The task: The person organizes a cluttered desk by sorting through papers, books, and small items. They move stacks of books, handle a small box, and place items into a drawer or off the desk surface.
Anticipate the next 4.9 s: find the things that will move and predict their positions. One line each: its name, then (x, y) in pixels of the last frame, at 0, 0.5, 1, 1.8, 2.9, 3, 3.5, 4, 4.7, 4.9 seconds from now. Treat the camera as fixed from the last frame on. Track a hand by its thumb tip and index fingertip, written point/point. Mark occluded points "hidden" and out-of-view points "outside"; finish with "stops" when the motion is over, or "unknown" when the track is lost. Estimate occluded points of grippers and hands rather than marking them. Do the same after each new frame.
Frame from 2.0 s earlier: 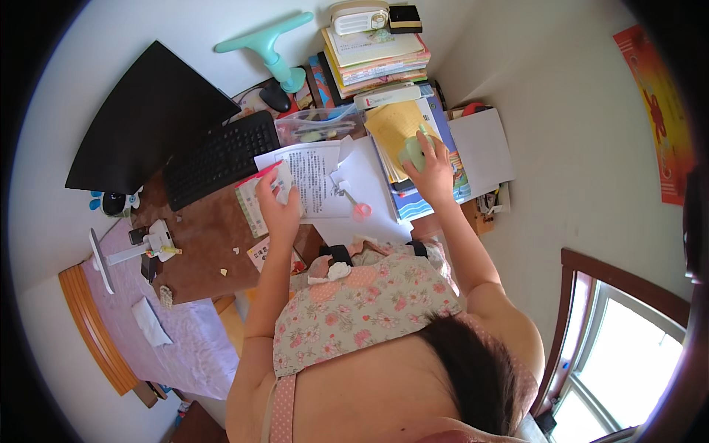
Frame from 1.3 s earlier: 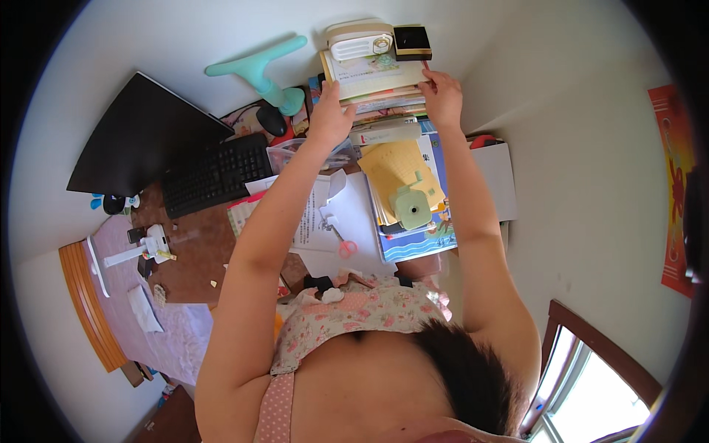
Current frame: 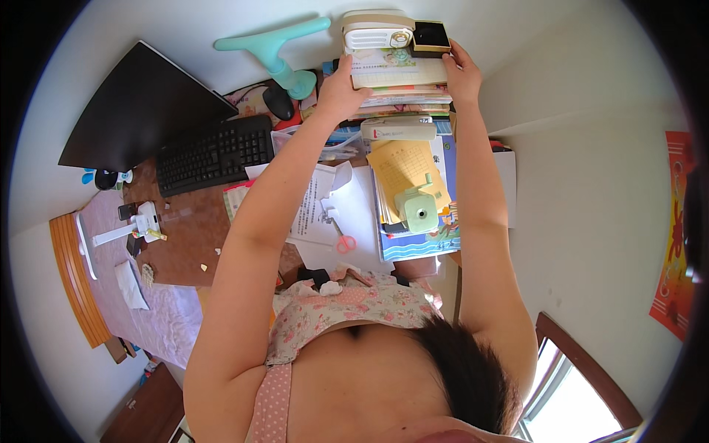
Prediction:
white stapler: (399, 130) (399, 130) (399, 130) (406, 131) (384, 65) (383, 66) (389, 75) stops
clear pencil pouch: (338, 143) (338, 143) (338, 143) (338, 143) (330, 144) (330, 144) (313, 161) (310, 242) (284, 272) (282, 271)
left hand: (369, 93)/(347, 57) (364, 91)/(347, 57) (324, 126)/(315, 104) (294, 168)/(289, 150) (302, 151)/(303, 146) (300, 149)/(301, 145) (289, 182)/(290, 182) (269, 256)/(264, 246) (258, 276)/(260, 270) (258, 277)/(260, 266)
right hand: (445, 54)/(450, 40) (431, 67)/(451, 48) (439, 122)/(450, 98) (435, 140)/(434, 119) (410, 61)/(402, 44) (411, 61)/(405, 41) (376, 183)/(370, 152) (355, 236)/(353, 233) (318, 259)/(314, 250) (327, 243)/(325, 236)

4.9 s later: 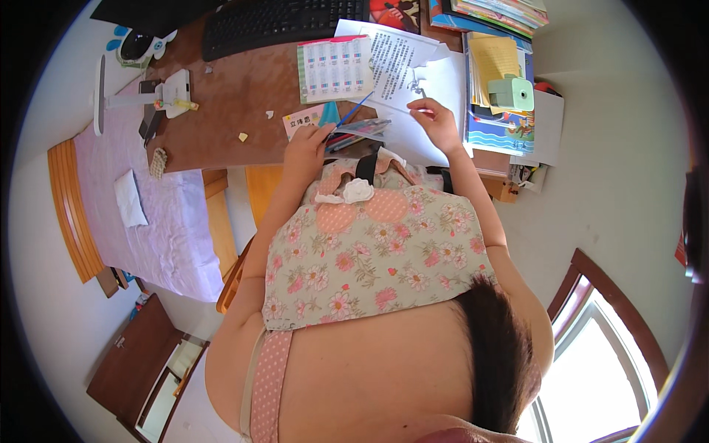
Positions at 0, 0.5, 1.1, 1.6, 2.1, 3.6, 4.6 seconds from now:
clear pencil pouch: (357, 135) (347, 133) (340, 140) (346, 130) (356, 129) (350, 137) (341, 122)
pink-handled scissors: (424, 97) (424, 97) (424, 97) (424, 97) (432, 97) (342, 115) (342, 115)
blue pen: (354, 110) (343, 120) (329, 133) hidden hidden hidden hidden
left hand: (324, 140)/(331, 127) (328, 132)/(336, 122) (330, 124)/(327, 110) (330, 126)/(330, 121) (330, 133)/(331, 117) (323, 157)/(326, 131) (298, 131)/(300, 125)
right hand: (413, 113)/(411, 107) (362, 118)/(351, 114) (345, 142)/(340, 136) (365, 123)/(360, 118) (431, 107)/(435, 95) (400, 152)/(385, 135) (397, 108)/(397, 105)

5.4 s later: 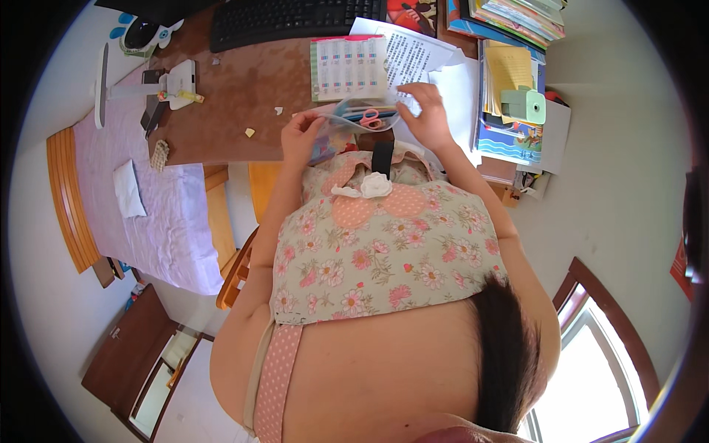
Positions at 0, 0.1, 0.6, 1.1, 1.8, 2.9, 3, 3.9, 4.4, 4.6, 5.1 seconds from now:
clear pencil pouch: (357, 119) (353, 120) (353, 115) (343, 120) (368, 131) outside outside outside (445, 8) stops
printed paper sheet: (410, 58) (410, 58) (410, 58) (410, 58) (410, 58) (410, 58) (410, 58) (410, 58) (410, 58) (410, 58) (394, 57)
left hand: (320, 119)/(318, 113) (322, 117)/(321, 113) (310, 117)/(309, 113) (309, 128)/(307, 124) (357, 136)/(356, 126) (328, 126)/(328, 117) (327, 128)/(327, 119) (333, 129)/(335, 119) (331, 136)/(331, 126) (338, 135)/(338, 125) (355, 139)/(343, 105)
right hand: (401, 107)/(401, 93) (386, 115)/(380, 87) (421, 120)/(421, 92) (380, 115)/(368, 91) (379, 132)/(379, 127) (470, 4)/(475, 3) (467, 6)/(476, 7) (471, 14)/(472, 14) (447, 48)/(462, 37) (433, 67)/(451, 47) (399, 76)/(397, 70)

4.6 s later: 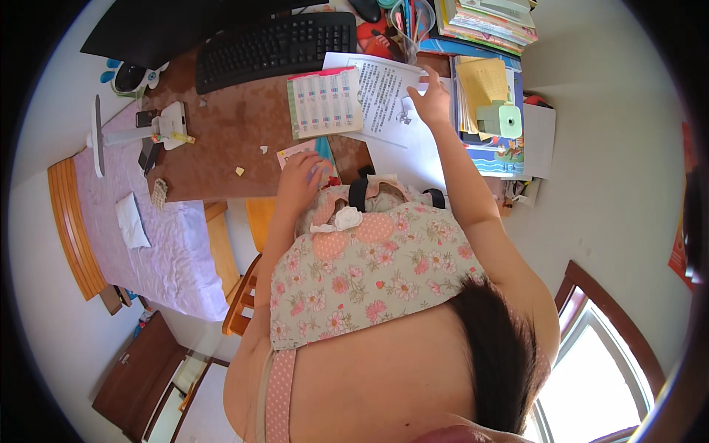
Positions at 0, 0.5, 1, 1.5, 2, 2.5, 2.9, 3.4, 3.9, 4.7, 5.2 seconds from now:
printed paper sheet: (384, 97) (365, 90) (382, 112) (417, 97) (453, 122) (439, 78) (386, 137) (352, 124) (285, 146) (299, 179) (319, 167)
small torn paper piece: hidden hidden hidden hidden hidden hidden hidden hidden (344, 88) (344, 88) (306, 123)
left hand: (320, 169)/(320, 160) (336, 172)/(323, 141) (349, 164)/(338, 125) (370, 147)/(360, 111) (374, 132)/(378, 122) (333, 122)/(329, 124) (334, 127)/(333, 129) (346, 159)/(321, 115) (271, 155)/(274, 146) (274, 163)/(279, 152) (319, 127)/(312, 137)
right hand: (408, 91)/(424, 68) (372, 108)/(369, 102) (414, 104)/(413, 103) (469, 84)/(458, 83) (476, 100)/(456, 91) (487, 52)/(470, 45) (380, 88)/(367, 94) (360, 100)/(345, 92) (312, 157)/(293, 142) (326, 124)/(313, 111) (319, 113)/(313, 110)

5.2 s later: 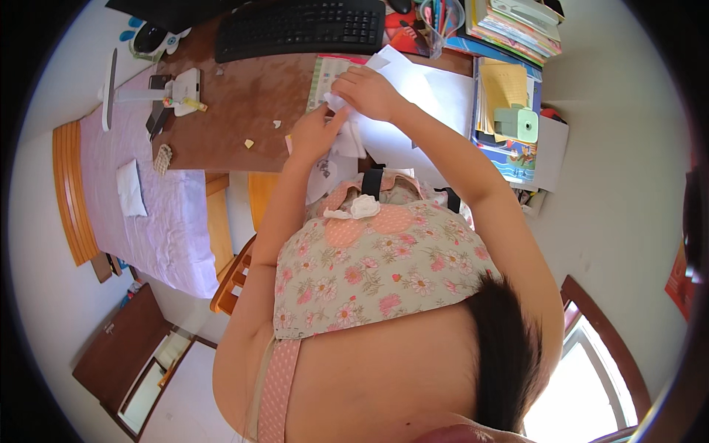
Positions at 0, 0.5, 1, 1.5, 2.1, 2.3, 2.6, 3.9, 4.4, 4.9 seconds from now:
printed paper sheet: (338, 150) (349, 153) (314, 134) (331, 159) (305, 142) (336, 135) (372, 130) (340, 155) (358, 139) (345, 142)
blank white sheet: (397, 116) (399, 117) (372, 120) (381, 110) stops
small torn paper piece: (336, 101) (426, 4) hidden hidden hidden hidden hidden hidden hidden hidden
yellow paper scrap: (248, 143) (248, 143) (248, 143) (248, 143) (248, 143) (248, 143) (253, 140) (324, 131) (349, 121) (334, 125)
left hand: (343, 109)/(332, 118) (350, 111)/(341, 128) (279, 104)/(291, 111) (321, 135)/(311, 117) (314, 144)/(290, 132) (313, 142)/(295, 122) (258, 140)/(250, 134) (324, 132)/(317, 126) (285, 124)/(281, 118) (324, 129)/(322, 128)
right hand: (344, 95)/(339, 90) (433, 0)/(436, 4) (358, 75)/(349, 78) (320, 128)/(322, 117) (303, 151)/(300, 128) (338, 117)/(333, 111) (377, 112)/(372, 106) (330, 135)/(333, 133) (353, 124)/(357, 122) (340, 127)/(344, 123)

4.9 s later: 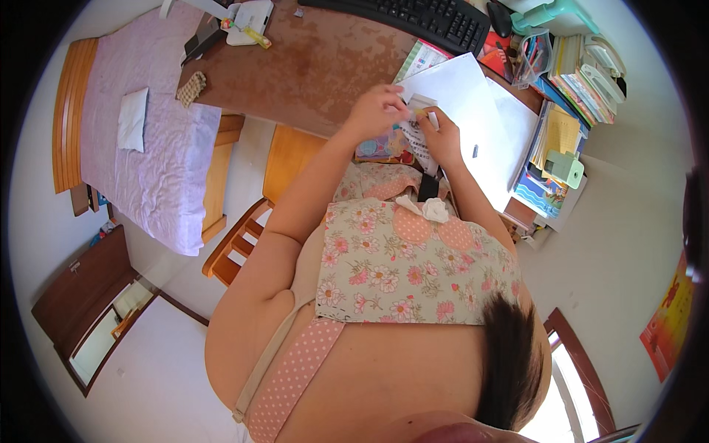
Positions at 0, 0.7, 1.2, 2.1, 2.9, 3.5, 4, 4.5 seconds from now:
printed paper sheet: (419, 133) (430, 129) (444, 142) (410, 151) (414, 152) (400, 139) (384, 132) (363, 143)
yellow paper scrap: (421, 113) (434, 110) (448, 124) hidden hidden hidden hidden hidden
grey paper scrap: (299, 12) (299, 12) (286, 18) hidden hidden hidden hidden hidden
left hand: (406, 113)/(403, 111) (379, 64)/(370, 50) (307, 19)/(311, 11) (409, 122)/(411, 118) (408, 140)/(406, 112) (372, 127)/(407, 120) (379, 124)/(399, 124) (355, 127)/(369, 134)
right hand: (420, 116)/(421, 114) (434, 115)/(436, 116) (451, 130)/(451, 133) (408, 123)/(404, 121) (415, 127)/(412, 127) (401, 141)/(403, 131) (387, 167)/(392, 151) (468, 146)/(471, 133)

